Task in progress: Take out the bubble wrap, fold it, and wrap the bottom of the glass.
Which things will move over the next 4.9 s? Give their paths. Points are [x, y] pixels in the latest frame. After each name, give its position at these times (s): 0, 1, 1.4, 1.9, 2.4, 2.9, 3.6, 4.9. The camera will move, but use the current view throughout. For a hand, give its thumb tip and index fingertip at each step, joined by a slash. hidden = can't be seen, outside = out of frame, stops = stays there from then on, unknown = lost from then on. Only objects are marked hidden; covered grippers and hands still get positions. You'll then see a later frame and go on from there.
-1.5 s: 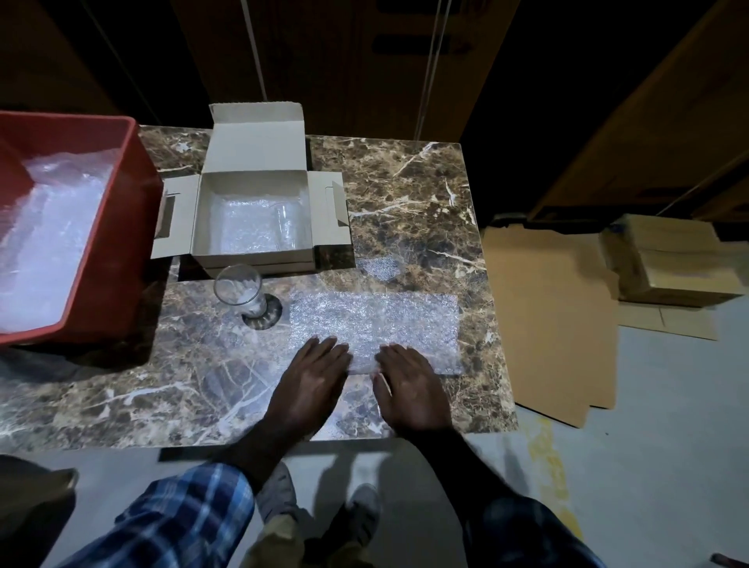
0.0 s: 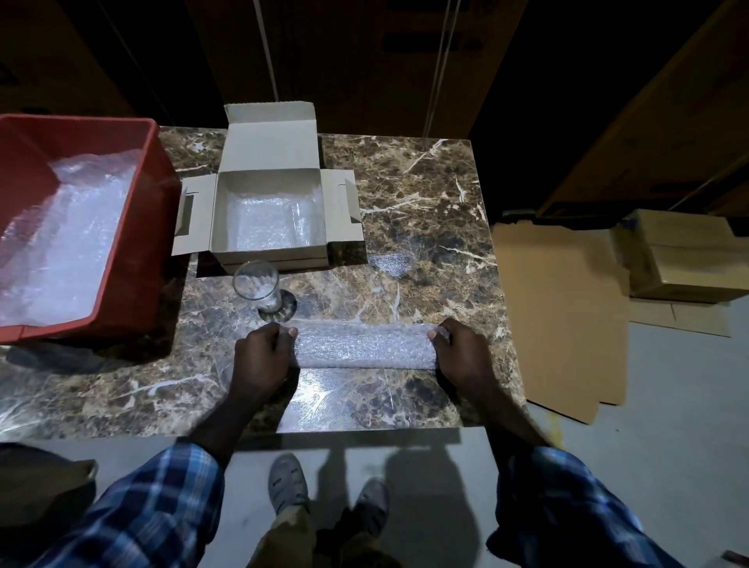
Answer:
left hand: [290, 329]/[284, 351] [289, 333]/[278, 344] [344, 361]/[345, 333] [313, 360]/[299, 325] [338, 372]/[330, 333] [341, 375]/[336, 346] [311, 349]/[304, 352] [328, 347]/[328, 331]
right hand: [434, 331]/[438, 338] [431, 332]/[445, 340] [370, 360]/[367, 335] [406, 362]/[430, 330] [389, 370]/[403, 336] [409, 370]/[406, 359] [427, 359]/[424, 355] [373, 352]/[371, 329]

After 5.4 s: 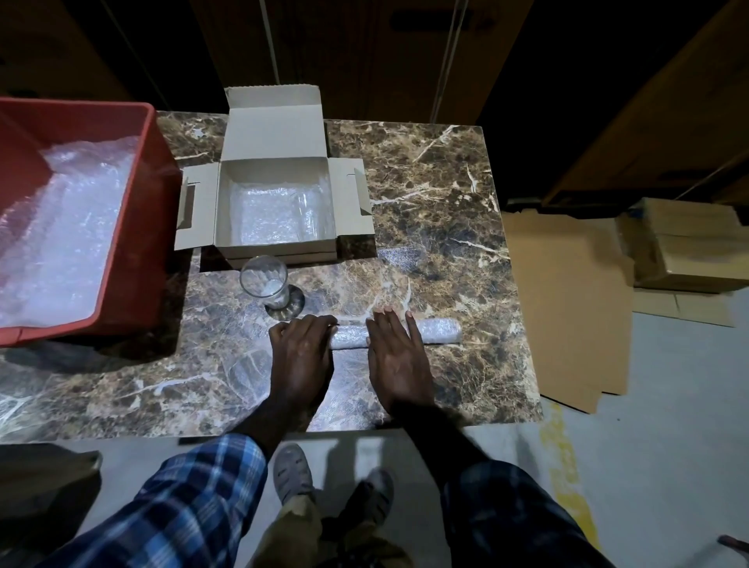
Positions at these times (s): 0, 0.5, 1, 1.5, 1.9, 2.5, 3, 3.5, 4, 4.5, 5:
small folded bubble wrap sheet: [363, 335] [366, 333] [370, 335] [371, 335] [373, 334] [372, 334] [326, 327] [318, 331] [316, 335] [310, 337] [318, 339]
left hand: [327, 328]/[332, 325] [342, 349]/[350, 327] [319, 361]/[307, 323] [352, 366]/[345, 331] [375, 371]/[373, 334] [377, 381]/[362, 340] [336, 355]/[338, 332] [288, 326]/[289, 337] [276, 335]/[276, 343] [274, 340]/[271, 335] [310, 367]/[304, 332]
right hand: [377, 342]/[374, 319] [365, 360]/[362, 329] [421, 345]/[441, 315] [408, 350]/[417, 322] [433, 329]/[461, 331] [419, 321]/[445, 314] [356, 345]/[357, 321] [349, 342]/[350, 314] [357, 349]/[352, 324] [331, 346]/[340, 323] [337, 358]/[338, 326]

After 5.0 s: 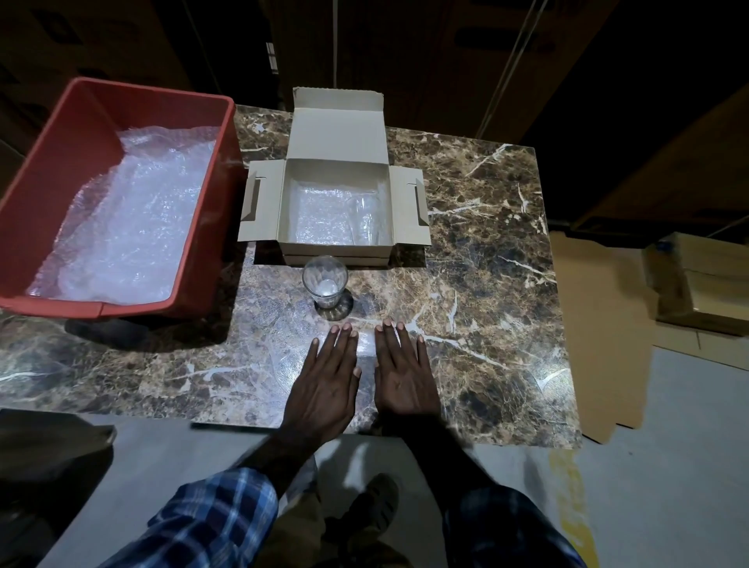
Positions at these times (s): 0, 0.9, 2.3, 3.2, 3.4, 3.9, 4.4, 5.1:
small folded bubble wrap sheet: [364, 342] [370, 342] [342, 343] stops
left hand: [354, 369]/[351, 333] [365, 383]/[360, 346] [332, 364]/[333, 344] [323, 339]/[312, 354] [322, 344]/[310, 359] [319, 346]/[320, 335] [316, 353]/[323, 331] [331, 345]/[337, 322]
right hand: [380, 363]/[382, 331] [383, 341]/[404, 344] [359, 354]/[357, 344] [349, 351]/[349, 330] [352, 352]/[355, 334] [346, 341]/[364, 325] [354, 349]/[346, 333] [337, 340]/[341, 328]

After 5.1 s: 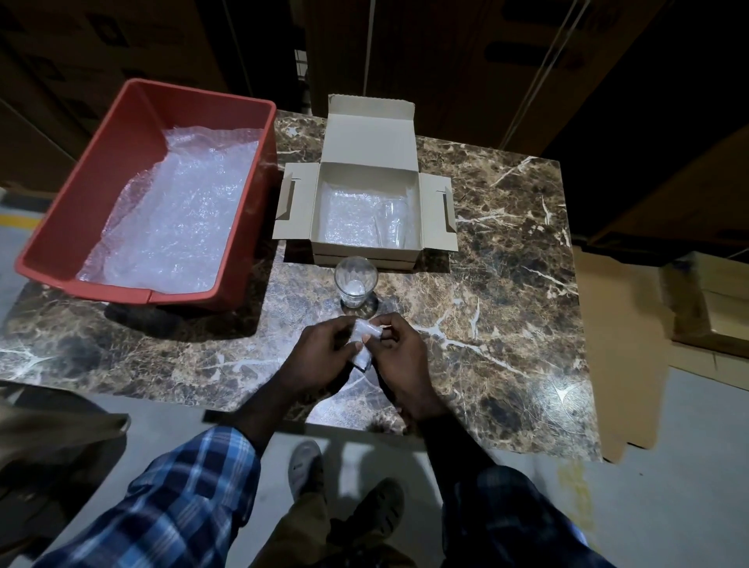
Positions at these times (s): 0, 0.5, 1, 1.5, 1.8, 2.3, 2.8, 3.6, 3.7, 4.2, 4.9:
small folded bubble wrap sheet: [364, 341] [363, 349] [362, 335] [355, 278] [348, 282] [348, 288] [344, 289] [346, 285] [346, 284] [356, 278] [356, 285]
left hand: [357, 343]/[363, 321] [353, 350]/[359, 341] [358, 344]/[351, 327] [362, 298]/[348, 253] [356, 301]/[350, 256] [358, 300]/[351, 257] [355, 298]/[348, 264] [355, 301]/[346, 257] [356, 300]/[347, 256] [363, 303]/[353, 260] [359, 309]/[339, 255]
right hand: [363, 339]/[368, 328] [371, 355]/[369, 343] [359, 348]/[367, 329] [368, 272]/[364, 257] [363, 273]/[357, 265] [353, 279]/[348, 272] [347, 272]/[351, 271] unknown

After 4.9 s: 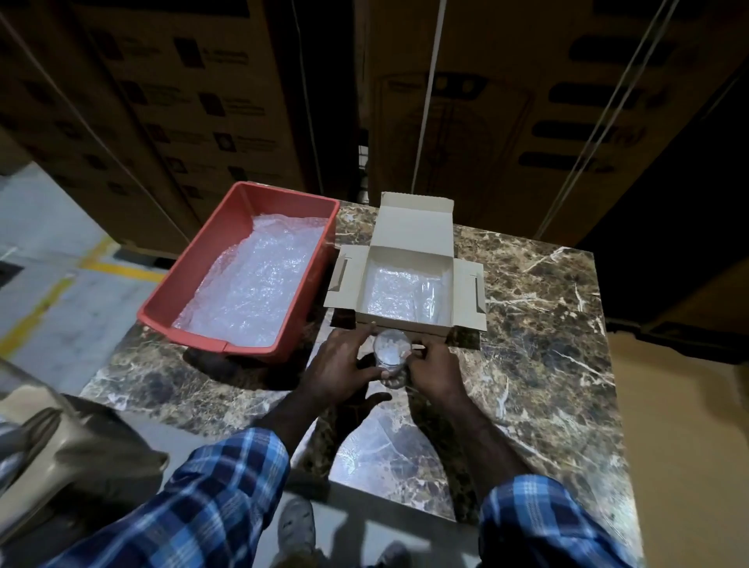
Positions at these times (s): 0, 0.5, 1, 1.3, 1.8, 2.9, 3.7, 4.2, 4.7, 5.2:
large clear bubble wrap sheet: [258, 281] [258, 281] [258, 281] [258, 281] [254, 269] [238, 266] [244, 265] [236, 234] [253, 153] [420, 151]
left hand: [391, 375]/[378, 326] [229, 308]/[237, 284] [207, 339]/[232, 319] [207, 320]/[215, 324] [209, 326]/[226, 320] [229, 263]/[220, 267] [202, 332]/[244, 301] [211, 218]/[213, 217] [189, 98]/[190, 91] [329, 122]/[321, 108]
right hand: [410, 357]/[404, 342] [315, 291]/[317, 277] [257, 330]/[251, 317] [251, 327]/[254, 322] [214, 335]/[223, 340] [263, 272]/[247, 267] [262, 295]/[243, 295] [281, 205]/[272, 205] [318, 123]/[306, 123] [521, 141]/[506, 132]

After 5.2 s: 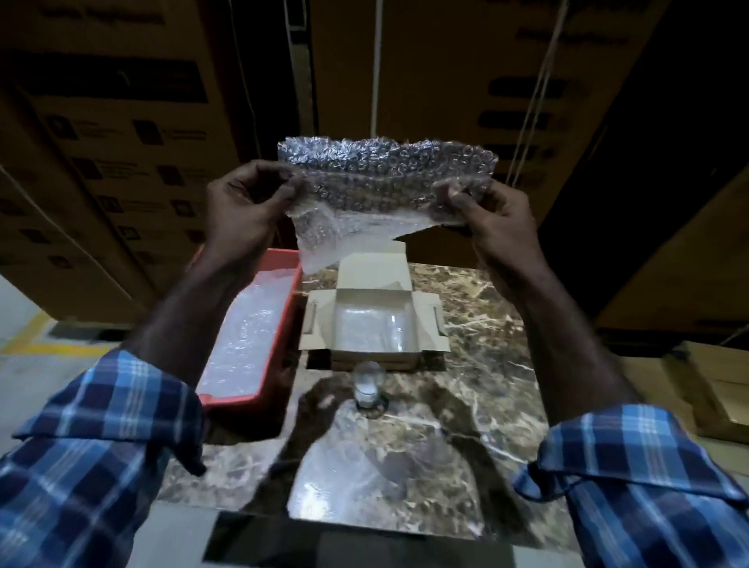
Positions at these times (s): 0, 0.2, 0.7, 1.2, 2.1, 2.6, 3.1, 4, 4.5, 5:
large clear bubble wrap sheet: [374, 205] [452, 256] [473, 385] [472, 438] [484, 437] [478, 437] [482, 434] [489, 433] [493, 437] [506, 453]
left hand: [301, 189]/[295, 179] [397, 273]/[387, 268] [422, 436]/[440, 420] [410, 502]/[425, 481] [469, 428]/[457, 396] [467, 386]/[456, 359] [465, 428]/[454, 394] [476, 523]/[478, 474] [458, 524]/[461, 510] [458, 497]/[452, 510]
right hand: [449, 194]/[437, 189] [527, 271]/[521, 271] [544, 447]/[530, 436] [550, 543]/[520, 524] [505, 444]/[511, 412] [482, 392]/[488, 366] [502, 451]/[511, 418] [513, 506]/[511, 466] [559, 539]/[541, 540] [548, 504]/[566, 523]

